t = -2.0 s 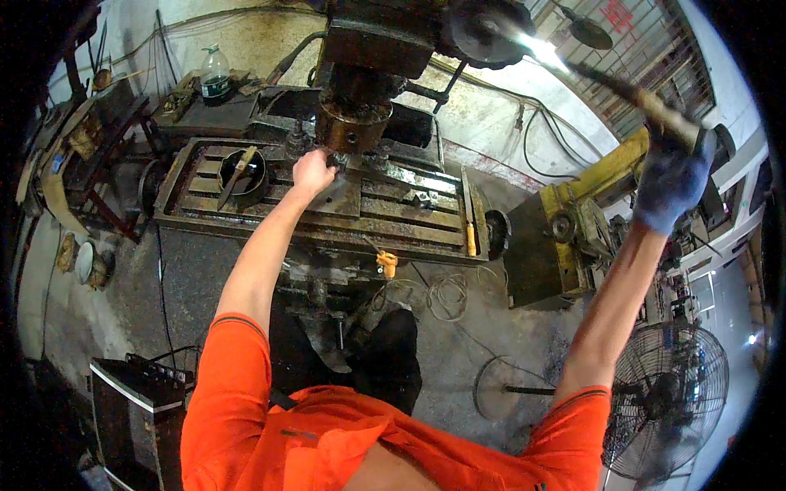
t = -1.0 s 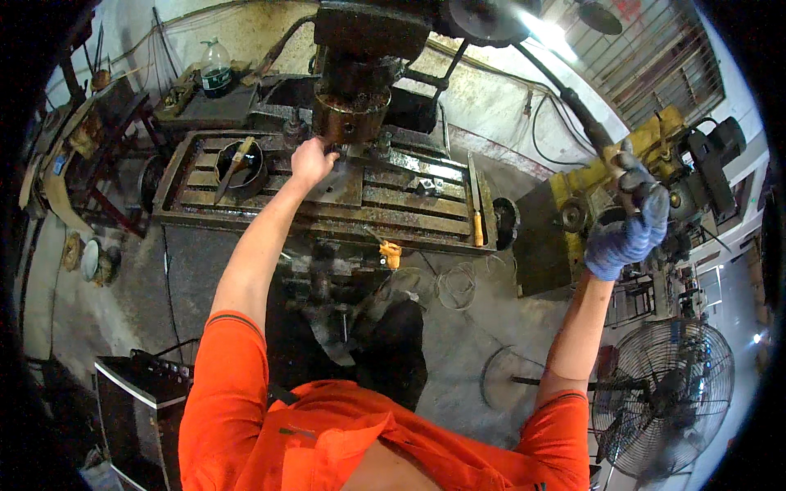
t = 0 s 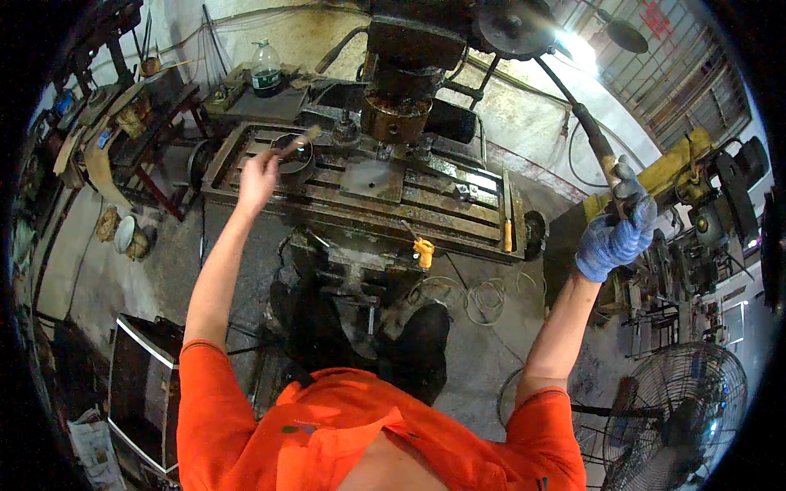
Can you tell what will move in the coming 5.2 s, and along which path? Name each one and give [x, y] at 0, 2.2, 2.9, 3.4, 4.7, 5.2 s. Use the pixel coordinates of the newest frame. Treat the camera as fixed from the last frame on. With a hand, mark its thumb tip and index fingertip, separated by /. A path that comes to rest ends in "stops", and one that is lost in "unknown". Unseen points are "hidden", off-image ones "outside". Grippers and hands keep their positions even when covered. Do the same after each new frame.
long machine feed lever: [587, 123] [602, 165] [595, 108] [627, 138] [652, 68] [652, 68]
yellow-handled screwdriver: [421, 247] [421, 247] [421, 247] [421, 247] [396, 178] [362, 287]
small metal workpiece: hidden hidden hidden hidden [189, 281] [291, 247]
left hand: [282, 160]/[284, 152] [143, 354]/[132, 346] [167, 421]/[164, 416] [130, 369]/[132, 363] [186, 263]/[191, 266] [290, 222]/[286, 230]
right hand: [640, 206]/[622, 189] [626, 223]/[633, 217] [654, 171]/[653, 160] [610, 222]/[624, 209] [400, 202]/[415, 205] [380, 315]/[397, 305]

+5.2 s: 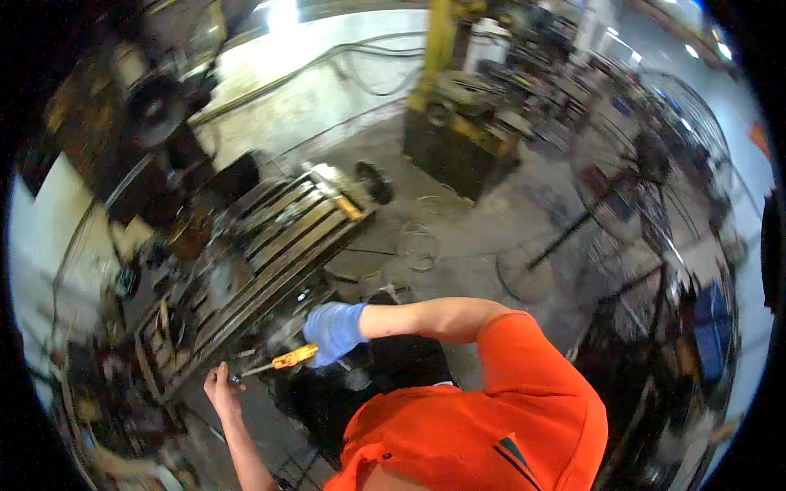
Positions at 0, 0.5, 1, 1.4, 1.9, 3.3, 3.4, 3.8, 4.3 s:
long machine feed lever: outside outside outside outside outside [271, 99] stops
wooden-handled oil brush: [166, 322] [166, 322] [166, 322] [166, 322] [166, 322] [166, 322] [166, 322] [170, 324] [194, 291]
yellow-handled screwdriver: [285, 361] [267, 280] [272, 277] [313, 269] [310, 283] stops
small metal workpiece: [233, 378] [227, 342] [224, 307] [222, 281] [225, 260] [218, 257] [213, 262] [223, 251] [223, 251]
left hand: [219, 362]/[224, 369] [219, 274]/[207, 279] [218, 288]/[209, 283] [228, 284]/[222, 280] [229, 264]/[223, 261] [224, 261]/[213, 266] [218, 271]/[207, 269] [177, 343]/[162, 332] [192, 297]/[191, 293]
right hand: [315, 365]/[323, 344] [297, 303]/[305, 292] [291, 287]/[296, 279] [311, 285]/[314, 277] [350, 285]/[354, 280] [368, 94]/[348, 102] [353, 98]/[343, 102] [369, 89]/[345, 97] [359, 93]/[344, 95]

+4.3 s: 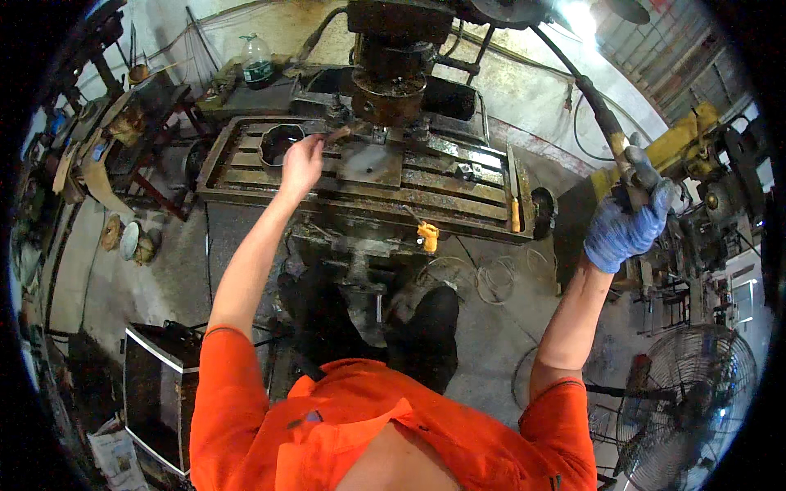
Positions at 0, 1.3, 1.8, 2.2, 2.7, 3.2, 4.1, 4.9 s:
long machine feed lever: [596, 102] [571, 110] [580, 110] [590, 100] [615, 75] [626, 59] [643, 30] [643, 30]
wooden-handled oil brush: [327, 140] [359, 152] [367, 152] [364, 147] [368, 142] [340, 136] [264, 149] [264, 149]
yellow-handled screwdriver: [426, 232] [426, 232] [426, 232] [426, 232] [426, 232] [426, 232] [434, 219] [391, 153]
left hand: [320, 143]/[320, 138] [340, 163]/[343, 156] [344, 159]/[346, 155] [342, 156]/[344, 152] [347, 150]/[350, 148] [316, 148]/[316, 143] [211, 186]/[206, 186] [301, 230]/[307, 215]
right hand: [650, 178]/[642, 167] [616, 208]/[597, 200] [631, 201]/[612, 183] [644, 185]/[634, 164] [685, 145]/[686, 122] [721, 103]/[708, 73] [425, 240]/[435, 230] [400, 179]/[416, 178]

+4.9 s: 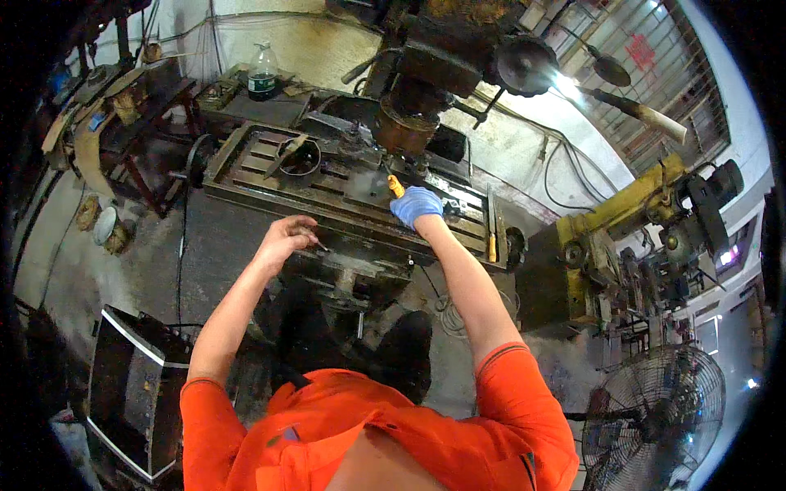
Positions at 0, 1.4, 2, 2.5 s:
yellow-handled screwdriver: [393, 182] [318, 298] [331, 298] [349, 298]
left hand: [307, 238]/[313, 226] [135, 407]/[126, 397] [148, 429]/[139, 418] [152, 424]/[142, 420]
right hand: [398, 205]/[410, 207] [338, 324]/[351, 315] [346, 323]/[360, 318] [360, 324]/[367, 319]

